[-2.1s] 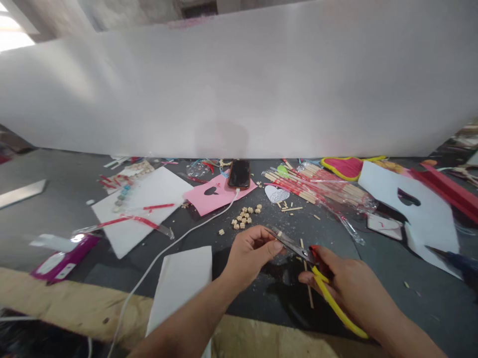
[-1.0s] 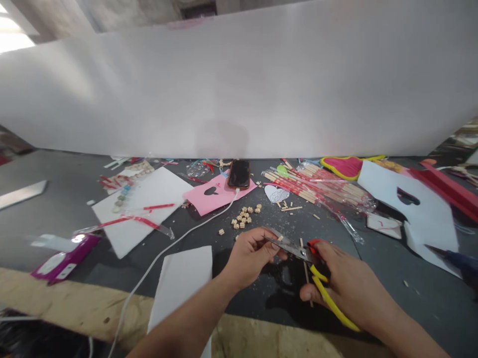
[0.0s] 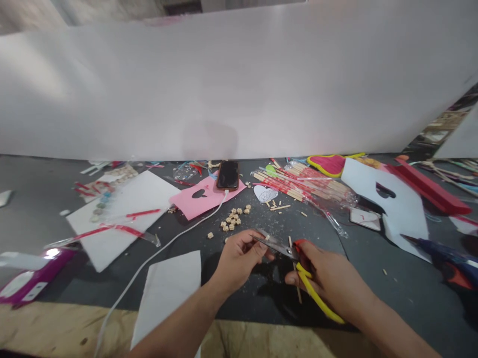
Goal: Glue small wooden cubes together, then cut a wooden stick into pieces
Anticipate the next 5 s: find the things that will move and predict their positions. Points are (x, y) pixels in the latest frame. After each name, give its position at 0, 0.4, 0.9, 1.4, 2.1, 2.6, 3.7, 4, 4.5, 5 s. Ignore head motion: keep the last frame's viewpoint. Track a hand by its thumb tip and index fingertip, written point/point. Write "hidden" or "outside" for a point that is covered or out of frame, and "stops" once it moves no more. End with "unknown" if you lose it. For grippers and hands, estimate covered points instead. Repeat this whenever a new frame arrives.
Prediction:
red and yellow scissors: (296, 258) (316, 235) (336, 230) (343, 228) stops
short wooden stick piece: (267, 239) (251, 224) (265, 238) (270, 246) (272, 246) (273, 247) (274, 250) (277, 252) (302, 290) (300, 288)
blue hot glue gun: (450, 263) (450, 263) (450, 263) (450, 263) (450, 263) (450, 263) outside (453, 248) (433, 250) (433, 250)
left hand: (270, 240)/(268, 247) (255, 225)/(257, 234) (271, 243)/(268, 251) (275, 251)/(275, 258) (276, 251)/(274, 259) (277, 251)/(274, 260) (279, 256)/(277, 264) (280, 254)/(279, 263) (294, 289)/(298, 291) (291, 289)/(294, 289)
right hand: (289, 271)/(299, 261) (308, 239)/(317, 236) (341, 231)/(343, 219) (348, 238)/(346, 210) (394, 293)/(387, 263) (475, 330)/(456, 306) outside (460, 274)/(467, 256) (419, 221)/(332, 207) (377, 227)/(314, 209)

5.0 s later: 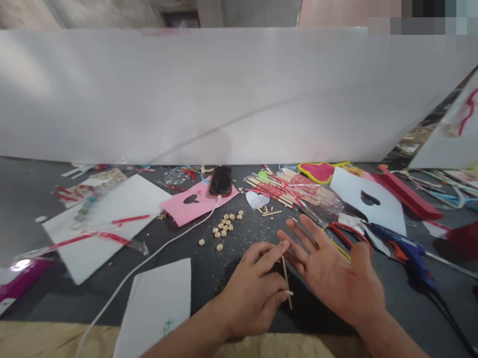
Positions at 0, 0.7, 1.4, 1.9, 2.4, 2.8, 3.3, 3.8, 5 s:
short wooden stick piece: (289, 293) (289, 295) (283, 283) (292, 300) (283, 294) (256, 250) stops
left hand: (281, 294)/(283, 294) (282, 298)/(285, 296) (277, 283)/(279, 285) (283, 302)/(285, 298) (286, 300)/(286, 300) (260, 250)/(262, 261) (259, 250)/(260, 258) stops
right hand: (358, 232)/(302, 215) (349, 231)/(298, 217) (313, 235)/(307, 230) (307, 243)/(299, 224) (291, 259)/(286, 231) (319, 247)/(317, 216) (314, 243)/(310, 221) (310, 240)/(309, 222) (282, 275)/(288, 272)

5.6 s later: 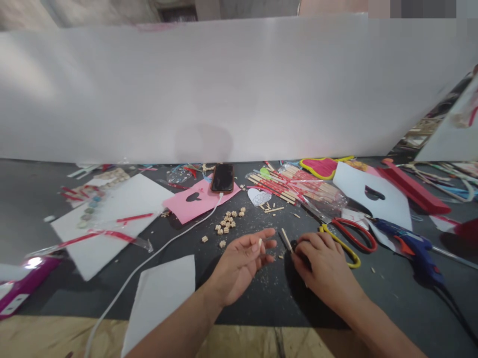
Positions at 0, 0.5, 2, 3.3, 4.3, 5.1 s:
red and yellow scissors: (332, 230) (332, 230) (332, 230) (326, 230) (342, 226) (289, 247)
short wooden stick piece: (260, 244) (295, 297) (282, 262) (272, 247) (270, 244) (249, 222)
left hand: (262, 244)/(265, 251) (284, 299)/(289, 295) (277, 262)/(279, 261) (268, 249)/(273, 250) (266, 247)/(271, 250) (248, 226)/(253, 227)
right hand: (296, 253)/(297, 256) (323, 257)/(309, 215) (288, 262)/(284, 260) (326, 237)/(326, 230) (343, 223)/(344, 217) (288, 264)/(283, 235)

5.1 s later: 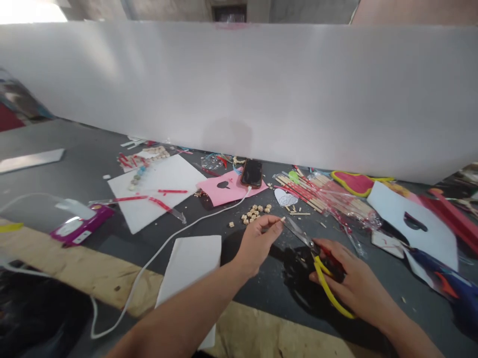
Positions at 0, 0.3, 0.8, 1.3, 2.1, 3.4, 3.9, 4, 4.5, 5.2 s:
red and yellow scissors: (318, 254) (316, 260) (316, 261) (316, 261) (318, 264) (320, 265) (321, 266) (321, 265) (324, 268) (323, 264)
short wooden stick piece: (283, 220) (290, 230) (293, 234) (292, 234) (294, 238) (291, 239) (293, 239) (293, 238) (288, 241) (292, 235)
left hand: (283, 223)/(285, 225) (290, 232)/(290, 236) (292, 236)/(292, 239) (290, 238)/(292, 241) (294, 240)/(297, 249) (290, 244)/(290, 245) (296, 244)/(293, 245) (294, 244)/(292, 242) (288, 245)/(287, 245) (295, 243)/(292, 243)
right hand: (313, 269)/(311, 241) (312, 274)/(309, 246) (314, 277)/(313, 244) (313, 275)/(316, 249) (312, 282)/(314, 259) (314, 282)/(319, 261) (316, 283)/(321, 262) (315, 281)/(320, 260) (313, 287)/(322, 270) (315, 281)/(322, 265)

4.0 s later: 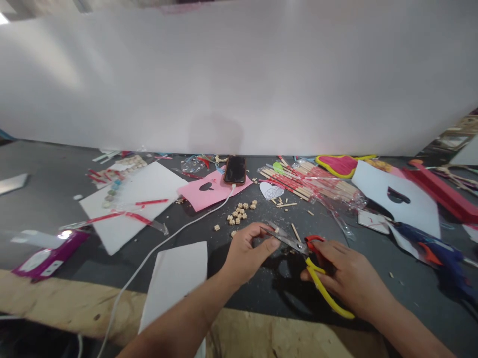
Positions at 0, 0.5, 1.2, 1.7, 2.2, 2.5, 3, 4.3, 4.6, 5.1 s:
left hand: (278, 239)/(276, 236) (273, 240)/(273, 239) (278, 238)/(276, 237) (274, 234)/(272, 245) (278, 237)/(276, 240) (273, 236)/(275, 238) (279, 242)/(277, 244) (278, 238)/(274, 249) (277, 233)/(275, 237) (275, 234)/(274, 243)
right hand: (303, 271)/(308, 249) (302, 279)/(311, 259) (303, 272)/(310, 253) (304, 271)/(309, 253) (306, 271)/(310, 254) (305, 271)/(309, 255) (307, 279)/(314, 265) (308, 278)/(321, 275) (306, 268)/(314, 261) (307, 274)/(316, 268)

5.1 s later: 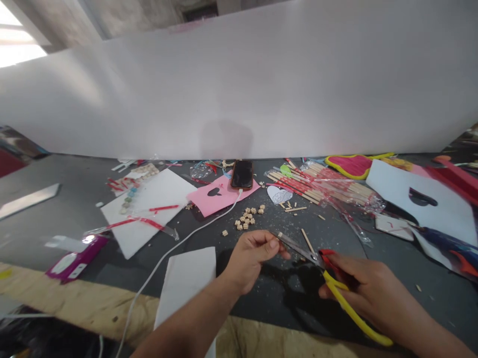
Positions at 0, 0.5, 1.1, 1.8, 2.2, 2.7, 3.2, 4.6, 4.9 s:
short wooden stick piece: (280, 236) (279, 232) (284, 238) (282, 242) (283, 246) (285, 233) (281, 236) stops
left hand: (283, 241)/(282, 251) (282, 237)/(280, 241) (287, 242)/(286, 248) (285, 245)/(285, 249) (288, 254)/(286, 254) (285, 244)/(283, 242) (279, 243)/(280, 249) (279, 239)/(280, 242) (279, 239)/(280, 247)
right hand: (319, 284)/(329, 278) (319, 279)/(326, 269) (316, 286)/(320, 258) (317, 285)/(321, 265) (319, 291)/(326, 274) (316, 278)/(327, 273) (312, 282)/(321, 275) stops

